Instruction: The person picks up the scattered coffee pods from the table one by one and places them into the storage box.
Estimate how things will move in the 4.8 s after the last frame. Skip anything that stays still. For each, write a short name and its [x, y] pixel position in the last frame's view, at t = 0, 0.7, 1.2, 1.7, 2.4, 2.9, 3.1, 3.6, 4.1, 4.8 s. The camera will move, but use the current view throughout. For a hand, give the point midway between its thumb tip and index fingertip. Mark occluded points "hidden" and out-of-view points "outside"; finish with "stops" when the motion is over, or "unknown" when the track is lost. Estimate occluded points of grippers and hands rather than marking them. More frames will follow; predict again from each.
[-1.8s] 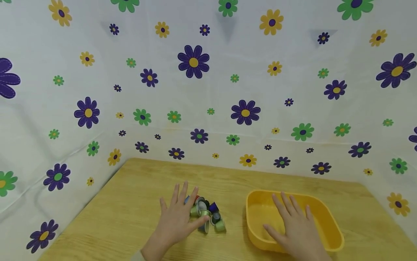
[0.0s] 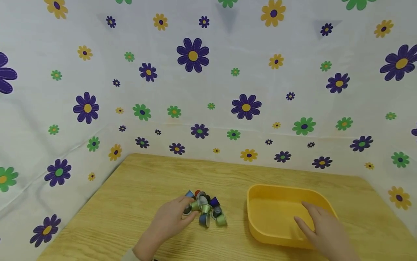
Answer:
left hand: [191, 202] [190, 202] [188, 201] [179, 193] [181, 187] [186, 186] [186, 187] [187, 191] [185, 192] [184, 193]
right hand: [285, 206] [305, 209] [307, 211] [309, 217] [311, 219] stops

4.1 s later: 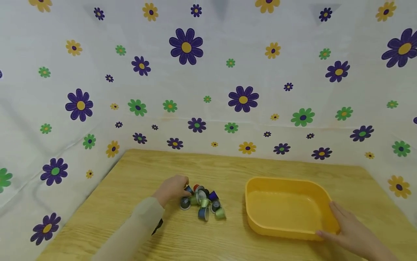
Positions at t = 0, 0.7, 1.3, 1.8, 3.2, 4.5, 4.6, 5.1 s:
light blue coffee pod: [188, 189] [187, 189] [184, 177] [187, 169] [238, 184] [255, 210] stops
left hand: [184, 187] [183, 188] [181, 178] [185, 168] [231, 182] [247, 191] [246, 191] [241, 190]

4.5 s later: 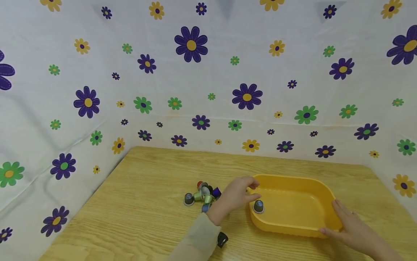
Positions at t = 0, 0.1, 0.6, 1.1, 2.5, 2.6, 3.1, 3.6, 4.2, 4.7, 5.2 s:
dark gray coffee pod: [189, 199] [189, 199] [189, 199] [189, 199] [189, 199] [189, 199] [189, 199] [188, 198] [186, 207] [186, 208] [191, 199]
left hand: [250, 188] [250, 188] [244, 186] [229, 183] [187, 181] [187, 182] [188, 189] [188, 193] [183, 202] [182, 202] [186, 195]

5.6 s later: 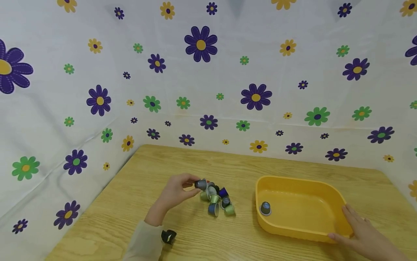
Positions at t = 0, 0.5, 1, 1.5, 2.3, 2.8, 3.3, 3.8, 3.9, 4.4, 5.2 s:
dark gray coffee pod: [201, 185] [207, 183] [220, 184] [235, 182] [261, 190] [271, 195] [276, 198] [277, 200] [277, 200] [271, 220] [271, 220]
left hand: [195, 183] [200, 181] [212, 183] [226, 179] [251, 187] [260, 192] [264, 195] [265, 196] [265, 196] [265, 197] [249, 190]

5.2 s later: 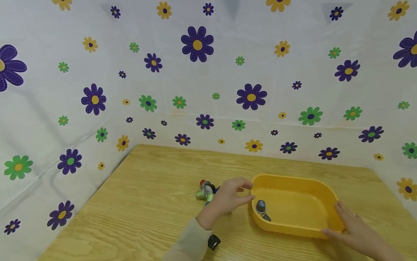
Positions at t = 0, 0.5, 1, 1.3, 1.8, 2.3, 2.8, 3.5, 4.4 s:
light green coffee pod: [200, 194] [200, 194] [200, 194] [200, 194] [200, 194] [200, 194] [200, 192] [202, 192] [207, 187]
left hand: [245, 189] [222, 187] [206, 185] [200, 179] [200, 181] [199, 185] [198, 189] [198, 191] [202, 183]

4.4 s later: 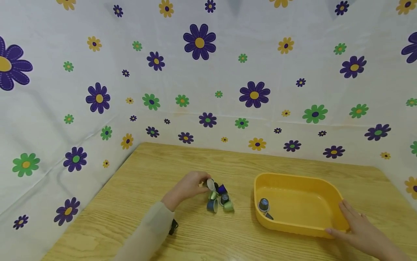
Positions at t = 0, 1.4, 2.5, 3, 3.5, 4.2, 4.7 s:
light green coffee pod: [209, 185] [254, 189] [281, 218] stops
left hand: [205, 182] [247, 186] [270, 197] [262, 195] [246, 190] [224, 174] [211, 167]

